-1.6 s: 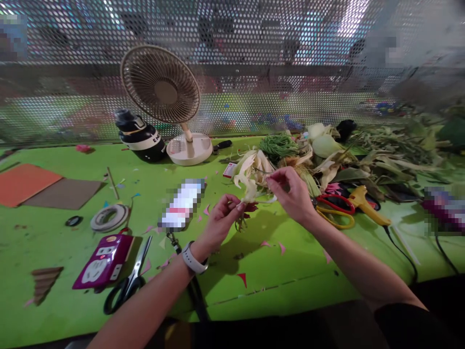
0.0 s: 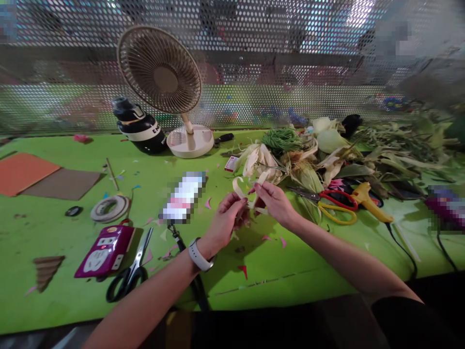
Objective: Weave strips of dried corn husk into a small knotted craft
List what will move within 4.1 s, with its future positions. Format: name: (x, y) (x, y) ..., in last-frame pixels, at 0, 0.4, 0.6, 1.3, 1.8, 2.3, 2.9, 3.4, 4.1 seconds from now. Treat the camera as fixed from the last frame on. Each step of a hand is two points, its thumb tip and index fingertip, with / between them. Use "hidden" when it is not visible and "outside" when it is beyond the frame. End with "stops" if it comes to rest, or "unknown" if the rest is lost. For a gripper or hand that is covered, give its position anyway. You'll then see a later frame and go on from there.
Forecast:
left hand: (249, 200)/(245, 203) (247, 198)/(247, 202) (248, 197)/(249, 206) (246, 197)/(248, 196) (245, 198)/(243, 209) (249, 202)/(240, 215) (259, 208)/(253, 209) (258, 212)/(255, 216) (249, 202)/(245, 217)
right hand: (255, 186)/(252, 196) (253, 188)/(253, 198) (252, 191)/(249, 198) (247, 195)/(248, 204) (253, 195)/(250, 198) (255, 192)/(249, 185) (252, 195)/(251, 200) (250, 196)/(252, 202) (249, 206)/(249, 209)

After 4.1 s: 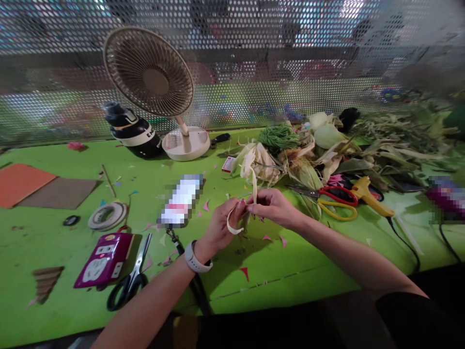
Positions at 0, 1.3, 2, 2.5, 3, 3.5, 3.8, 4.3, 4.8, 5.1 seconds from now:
left hand: (246, 204)/(243, 219) (248, 206)/(240, 215) (254, 209)/(252, 211) (250, 206)/(248, 214) (243, 196)/(244, 202) (248, 201)/(250, 208) (249, 207)/(247, 205) (245, 201)/(244, 207) (247, 202)/(248, 208) (246, 203)/(247, 211)
right hand: (247, 208)/(247, 211) (249, 196)/(243, 194) (247, 198)/(245, 202) (251, 193)/(253, 198) (248, 195)/(247, 197) stops

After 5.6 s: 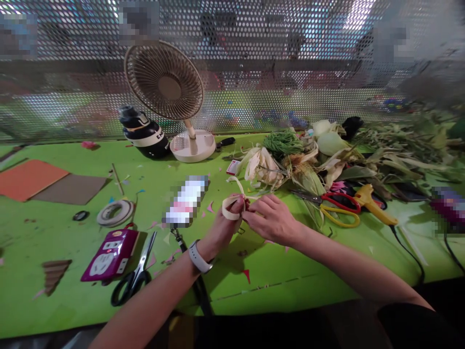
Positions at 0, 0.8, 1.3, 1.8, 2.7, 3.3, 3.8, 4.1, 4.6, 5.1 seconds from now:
left hand: (247, 199)/(246, 202) (250, 208)/(251, 195) (249, 207)/(251, 198) (246, 203)/(249, 196) (246, 199)/(244, 197) (255, 210)/(254, 205) (258, 212)/(259, 208) (257, 213)/(260, 208) (254, 208)/(256, 207) (255, 210)/(253, 210)
right hand: (249, 218)/(241, 215) (250, 215)/(247, 214) (251, 212)/(248, 211) (254, 206)/(250, 203) (255, 200)/(254, 193) (251, 235)/(245, 214) (248, 223)/(240, 197) (250, 212)/(242, 202) (255, 202)/(245, 196) (249, 214)/(242, 201)

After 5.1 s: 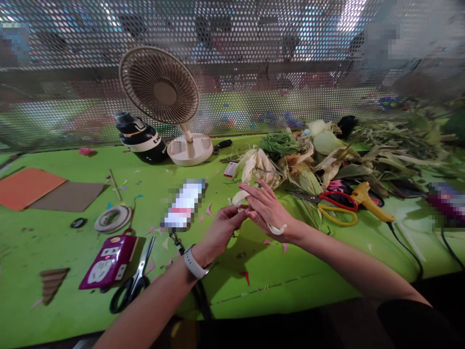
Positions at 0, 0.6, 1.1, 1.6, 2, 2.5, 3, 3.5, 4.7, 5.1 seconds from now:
left hand: (252, 212)/(251, 212) (244, 203)/(245, 204) (248, 206)/(249, 207) stops
right hand: (246, 216)/(239, 203) (252, 216)/(244, 200) (251, 211)/(247, 212) (250, 204)/(251, 207) (250, 206)/(249, 207) (250, 204)/(250, 206) (250, 206)/(249, 208) (250, 207)/(248, 208) (250, 203)/(249, 199) (250, 205)/(248, 190)

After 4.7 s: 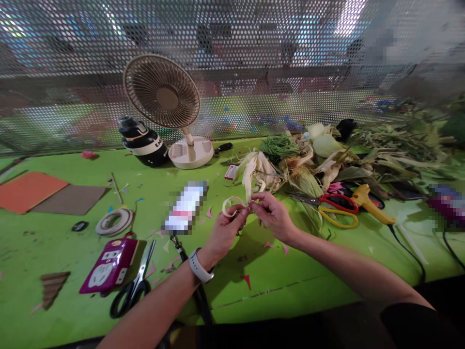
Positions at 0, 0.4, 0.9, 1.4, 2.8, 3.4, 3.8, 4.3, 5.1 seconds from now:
left hand: (250, 212)/(250, 212) (247, 210)/(248, 210) (247, 210)/(247, 208) (249, 212)/(246, 210) (252, 212)/(250, 215) (255, 216)/(254, 218) (247, 210)/(245, 214) (241, 206)/(241, 207) (254, 212)/(251, 213)
right hand: (251, 206)/(249, 202) (251, 208)/(249, 193) (251, 207)/(251, 188) (253, 210)/(246, 209) (252, 203)/(253, 194) (252, 201)/(249, 200) (252, 210)/(243, 207) (255, 199)/(254, 204) (255, 198)/(255, 203)

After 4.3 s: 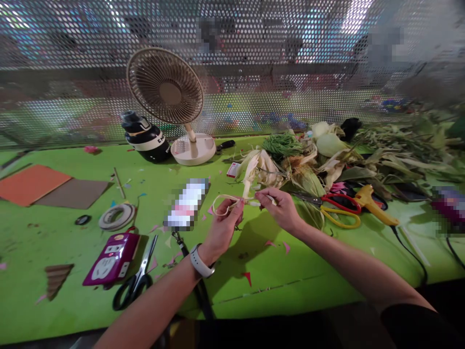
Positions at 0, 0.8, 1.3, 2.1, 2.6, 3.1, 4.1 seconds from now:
knotted corn husk strips: (244, 200) (252, 203) (250, 203) (253, 203) (253, 201) (257, 203) (243, 198)
left hand: (243, 203)/(243, 205) (256, 210)/(253, 211) (255, 211)/(255, 213) (259, 213)/(256, 214) (256, 209)/(254, 213) (261, 213)/(258, 221) (244, 199)/(241, 200)
right hand: (258, 197)/(256, 202) (258, 196)/(258, 201) (256, 200)/(253, 201) (255, 200)/(251, 202) (262, 190)/(255, 193) (263, 191)/(263, 197) (253, 220)/(255, 210)

